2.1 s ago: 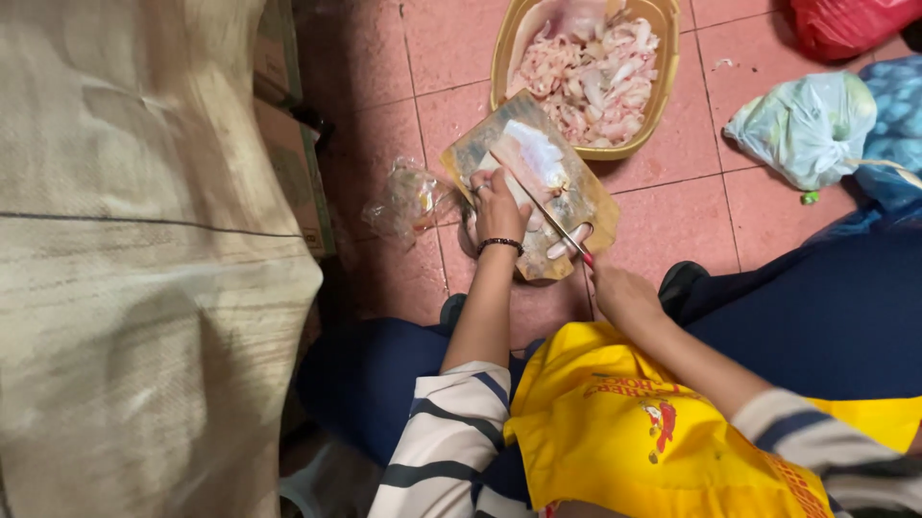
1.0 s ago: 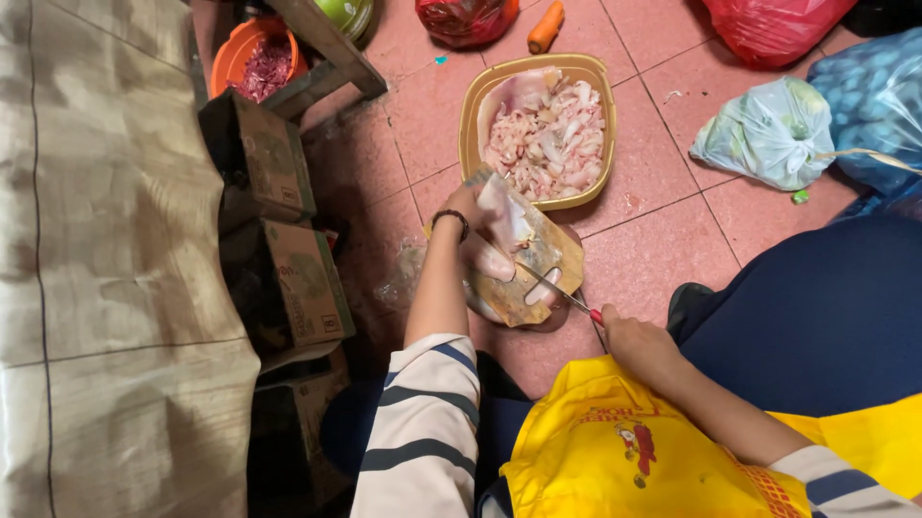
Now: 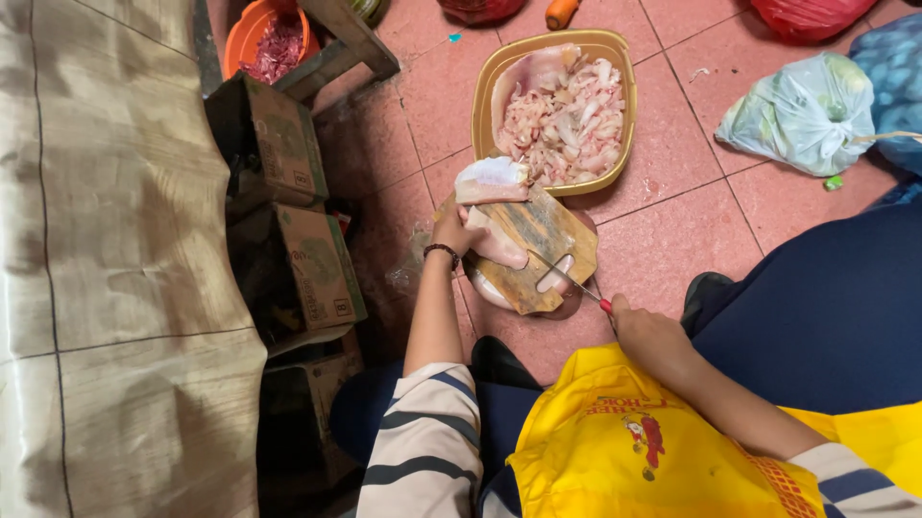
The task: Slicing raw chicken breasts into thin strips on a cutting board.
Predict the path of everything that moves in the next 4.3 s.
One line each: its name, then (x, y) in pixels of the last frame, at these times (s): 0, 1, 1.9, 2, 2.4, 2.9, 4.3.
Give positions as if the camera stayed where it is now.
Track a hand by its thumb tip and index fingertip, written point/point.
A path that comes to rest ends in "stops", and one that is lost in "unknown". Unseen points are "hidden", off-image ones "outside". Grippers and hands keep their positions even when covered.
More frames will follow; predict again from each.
red-handled knife: (578, 285) (576, 280) (586, 264) (586, 265) (584, 267) stops
broad raw chicken piece: (491, 181) (491, 181) (497, 220) (498, 216) (501, 233) (492, 215) (508, 242)
long raw chicken piece: (496, 240) (539, 92) stops
left hand: (487, 232)/(457, 194) (479, 189)/(455, 187) (502, 244)/(495, 237) (503, 233)/(493, 225) (486, 209)/(483, 200) (506, 215)/(482, 194) (504, 219)/(485, 202)
right hand: (623, 316)/(623, 319) (621, 309)/(619, 313) (628, 310)/(635, 303) (629, 309)/(636, 302) (629, 310)/(634, 304) (625, 312)/(633, 304) (632, 319)/(627, 299)

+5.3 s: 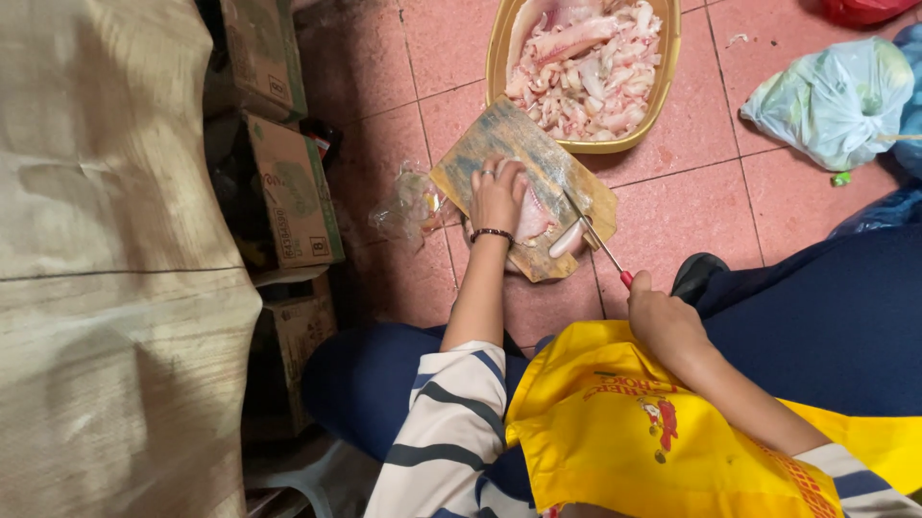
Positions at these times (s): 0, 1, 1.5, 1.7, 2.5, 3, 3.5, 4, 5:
red-handled knife: (601, 245) (539, 209) (540, 207) (548, 195) (554, 204) (539, 194) (546, 201) (554, 202) (562, 207)
broad raw chicken piece: (523, 210) (508, 201) stops
left hand: (521, 181)/(523, 170) (527, 196)/(516, 179) (527, 195)/(515, 178) (527, 195)/(514, 180) (525, 195)/(516, 174) (523, 190)/(513, 174) (527, 189)/(515, 172) (522, 192)/(516, 179) (533, 203)/(518, 187)
right hand: (640, 301)/(647, 288) (561, 261)/(572, 245) (566, 253)/(585, 224) (573, 240)/(588, 231) (577, 251)/(589, 249) (577, 231)/(580, 227) (581, 241)/(583, 221) (578, 250)/(594, 243) (586, 257)/(601, 251)

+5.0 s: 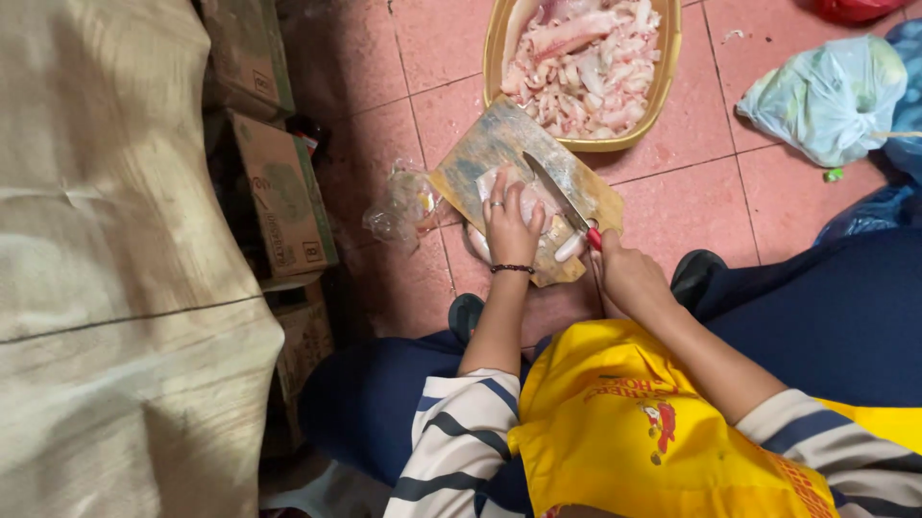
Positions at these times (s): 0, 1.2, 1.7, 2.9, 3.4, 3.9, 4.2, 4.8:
red-handled knife: (569, 207) (580, 205) (615, 195) (595, 208) (602, 209) (602, 208) (594, 212) (576, 218)
broad raw chicken piece: (514, 199) (513, 198) (501, 201) (529, 216) (523, 182) (530, 180) (521, 196) (510, 209)
left hand: (538, 203)/(523, 186) (540, 205)/(525, 187) (571, 178)/(568, 175) (513, 201)/(512, 181) (486, 211)/(494, 203) (524, 198)/(496, 180) (507, 204)/(493, 191) (546, 193)/(535, 175)
right hand: (595, 259)/(609, 252) (609, 262)/(624, 255) (633, 252)/(650, 251) (622, 257)/(637, 253) (627, 256)/(641, 253) (622, 262)/(636, 257) (623, 258)/(634, 250) (614, 278)/(618, 254)

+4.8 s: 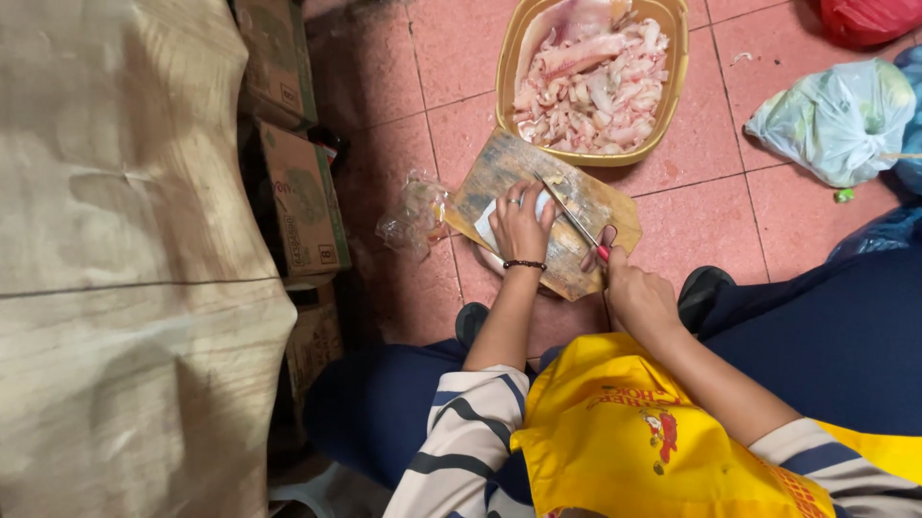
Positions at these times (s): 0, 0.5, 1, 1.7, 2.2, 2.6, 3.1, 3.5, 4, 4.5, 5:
red-handled knife: (579, 229) (563, 210) (571, 225) (575, 231) (562, 227) (571, 232) (561, 224) (567, 238) (568, 244) (564, 235) (539, 205)
right hand: (615, 288)/(619, 265) (592, 255)/(594, 240) (603, 271)/(604, 263) (604, 297)/(619, 277) (594, 236)/(601, 252) (599, 283)/(607, 270) (595, 271)/(599, 253) (602, 287)/(604, 279) (594, 289)/(597, 277) (601, 283)/(603, 281) (576, 250)/(579, 242)

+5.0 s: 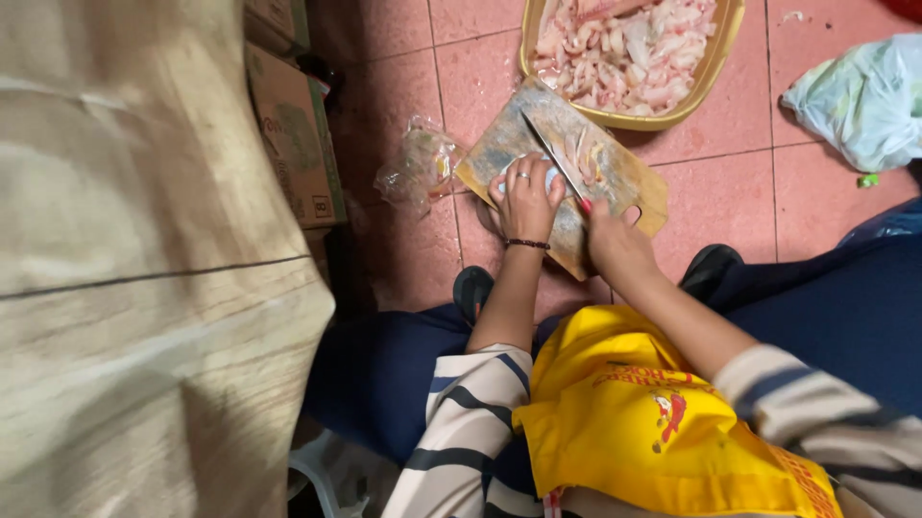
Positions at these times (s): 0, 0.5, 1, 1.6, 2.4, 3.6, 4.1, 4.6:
red-handled knife: (562, 171) (585, 205) (568, 184) (580, 206) (581, 209) (549, 167) (632, 137) (669, 103)
broad raw chicken piece: (526, 184) (523, 185) (524, 184) (524, 183) (526, 186) (525, 183) (525, 182) (531, 165)
wooden cutting board: (558, 176) (558, 176) (558, 176) (558, 176) (558, 176) (558, 176) (559, 180) (569, 160)
bunch of thin chicken strips: (588, 158) (588, 158) (588, 158) (588, 158) (588, 158) (588, 158) (648, 126) hidden
left hand: (558, 175)/(551, 165) (555, 178)/(545, 167) (555, 176)/(546, 163) (550, 175)/(543, 166) (550, 179)/(543, 171) (547, 171)/(542, 168) (548, 177)/(542, 174) (515, 180)/(495, 190)
right hand: (598, 223)/(600, 215) (610, 255)/(621, 254) (601, 235)/(605, 228) (598, 255)/(608, 254) (605, 257)/(617, 259) (583, 217)/(586, 212) (650, 198)/(665, 195) (685, 162)/(703, 163)

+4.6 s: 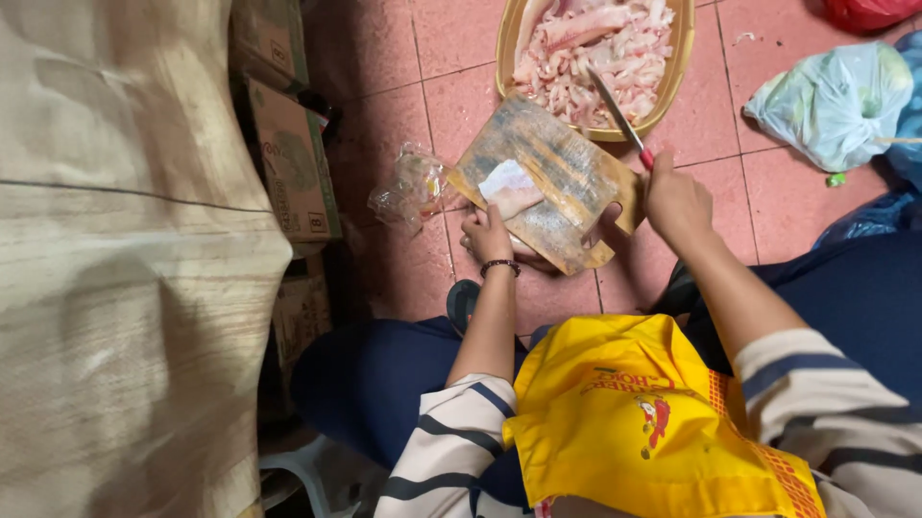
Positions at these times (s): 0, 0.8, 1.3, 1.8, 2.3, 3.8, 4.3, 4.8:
red-handled knife: (624, 125) (651, 133) (633, 158) (579, 211) (573, 214) (553, 199) (566, 223) (550, 205)
broad raw chicken piece: (510, 189) (508, 192) (507, 191) (538, 205) (537, 198) (527, 199) (532, 195) (525, 200)
wooden cutting board: (542, 181) (543, 186) (541, 191) (555, 200) stops
tan plastic basket of chicken: (595, 50) (595, 50) (607, 59) (591, 73) stops
left hand: (496, 203)/(479, 214) (518, 212)/(478, 186) (532, 208)/(483, 192) (538, 199)/(527, 192) (548, 197)/(536, 185) (543, 195)/(534, 183) stops
right hand: (644, 176)/(661, 176) (683, 158)/(694, 161) (667, 190)/(668, 181) (615, 251)/(624, 247) (603, 265)/(616, 247) (584, 243)/(582, 246) (588, 270)/(599, 264) (576, 244)/(577, 249)

